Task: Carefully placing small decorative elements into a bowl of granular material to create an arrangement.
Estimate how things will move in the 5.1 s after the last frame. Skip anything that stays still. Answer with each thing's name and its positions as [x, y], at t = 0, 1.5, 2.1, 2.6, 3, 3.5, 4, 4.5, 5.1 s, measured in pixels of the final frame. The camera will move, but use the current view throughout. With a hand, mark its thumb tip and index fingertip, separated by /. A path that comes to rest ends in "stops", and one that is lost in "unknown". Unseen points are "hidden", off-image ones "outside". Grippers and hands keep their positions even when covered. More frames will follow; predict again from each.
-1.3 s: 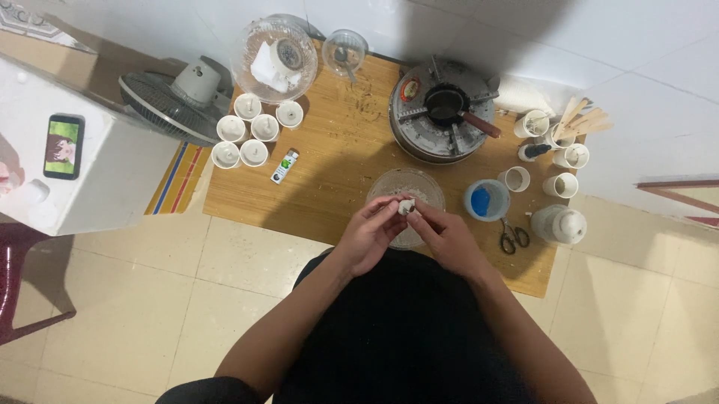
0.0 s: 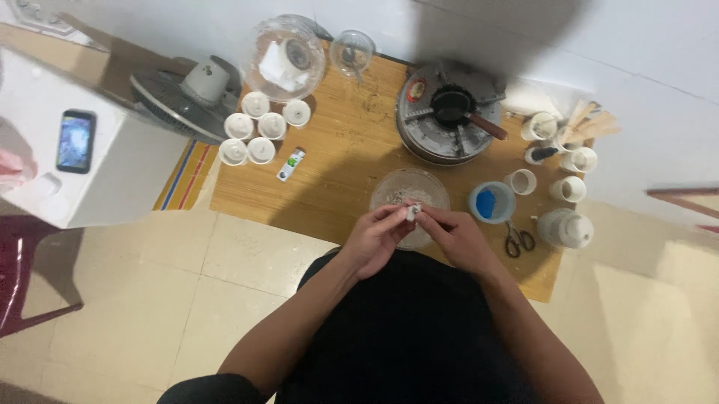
small white plaster piece: [413, 211] [411, 211] [411, 214] [415, 206] [413, 211] [432, 226] [449, 238] [445, 233] [438, 229]
left hand: [405, 211]/[408, 208] [406, 207]/[405, 202] [405, 213]/[407, 205] [409, 212]/[414, 202] [407, 217]/[409, 213] [429, 226]/[424, 225] [448, 239]/[446, 237] [441, 234]/[438, 231] [432, 229]/[428, 221]
right hand: [415, 212]/[407, 195] [415, 218]/[407, 199] [410, 216]/[401, 199] [417, 213]/[405, 216] [416, 221]/[402, 205] [432, 225]/[446, 248] [451, 240]/[446, 257] [451, 232]/[452, 252] [442, 226]/[428, 236]

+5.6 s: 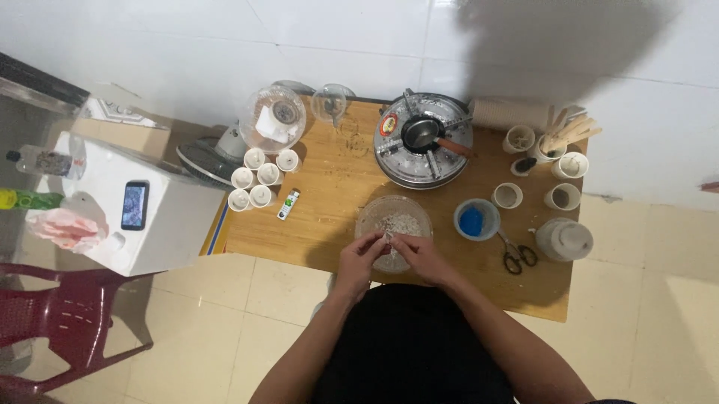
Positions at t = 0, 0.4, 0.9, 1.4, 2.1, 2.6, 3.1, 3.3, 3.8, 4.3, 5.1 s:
left hand: [384, 241]/[384, 233] [380, 238]/[382, 231] [382, 231]/[384, 225] [399, 237]/[394, 226] [389, 230]/[391, 223] [382, 231]/[382, 229] stops
right hand: [391, 238]/[383, 232] [387, 237]/[377, 230] [390, 230]/[384, 223] [399, 232]/[392, 241] [389, 229]/[386, 242] [395, 231]/[385, 231] [390, 234]/[382, 220] [389, 235]/[381, 220] [391, 233]/[382, 224] [383, 233]/[373, 218] [380, 233]/[371, 222]

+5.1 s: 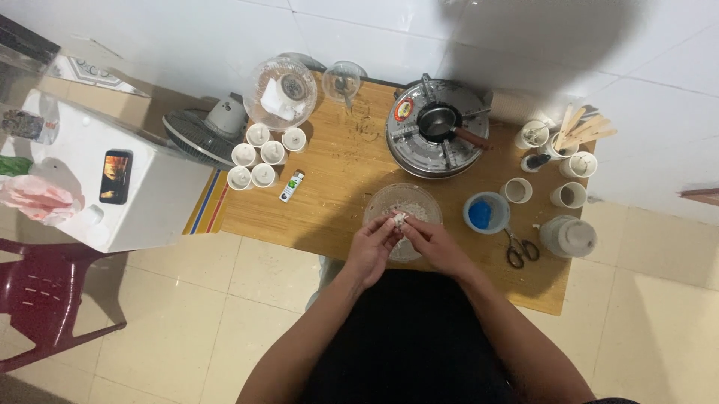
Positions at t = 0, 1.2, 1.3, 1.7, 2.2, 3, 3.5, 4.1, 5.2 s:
right hand: [399, 223]/[389, 211] [398, 219]/[391, 209] [398, 220]/[391, 208] [398, 217]/[388, 216] [401, 220]/[393, 227] [406, 223]/[395, 219] [405, 225]/[394, 213] [403, 228]/[391, 224] [404, 227]/[391, 228]

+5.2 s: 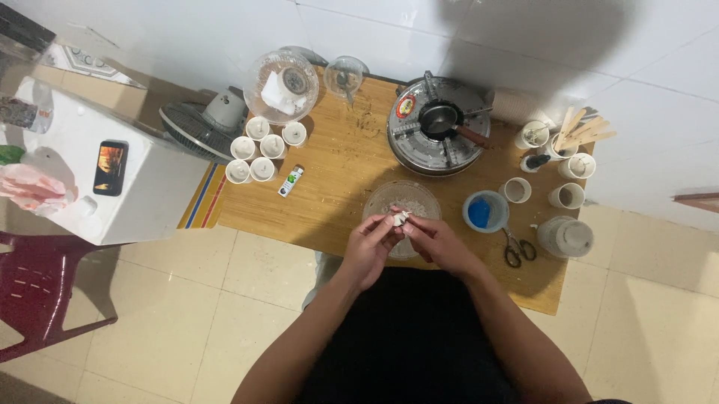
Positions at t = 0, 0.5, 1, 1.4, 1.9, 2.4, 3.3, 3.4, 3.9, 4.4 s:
right hand: [405, 223]/[391, 224] [399, 223]/[386, 214] [399, 224]/[388, 235] [403, 226]/[389, 233] [402, 230]/[388, 210] [397, 227]/[386, 208] [406, 222]/[395, 213] [405, 223]/[395, 213] [405, 223]/[393, 210] [403, 226]/[388, 220]

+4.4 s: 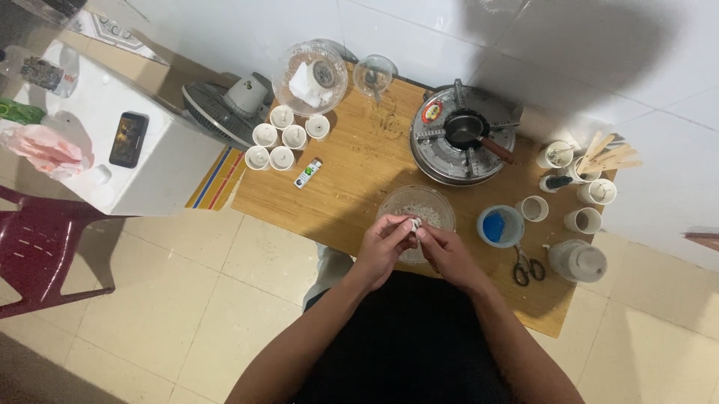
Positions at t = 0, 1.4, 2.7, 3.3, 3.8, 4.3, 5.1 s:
right hand: [418, 231]/[404, 224] [417, 226]/[416, 250] [421, 222]/[416, 244] [420, 221]/[419, 247] [418, 224]/[407, 229] [424, 219]/[407, 224] [423, 225]/[415, 229]

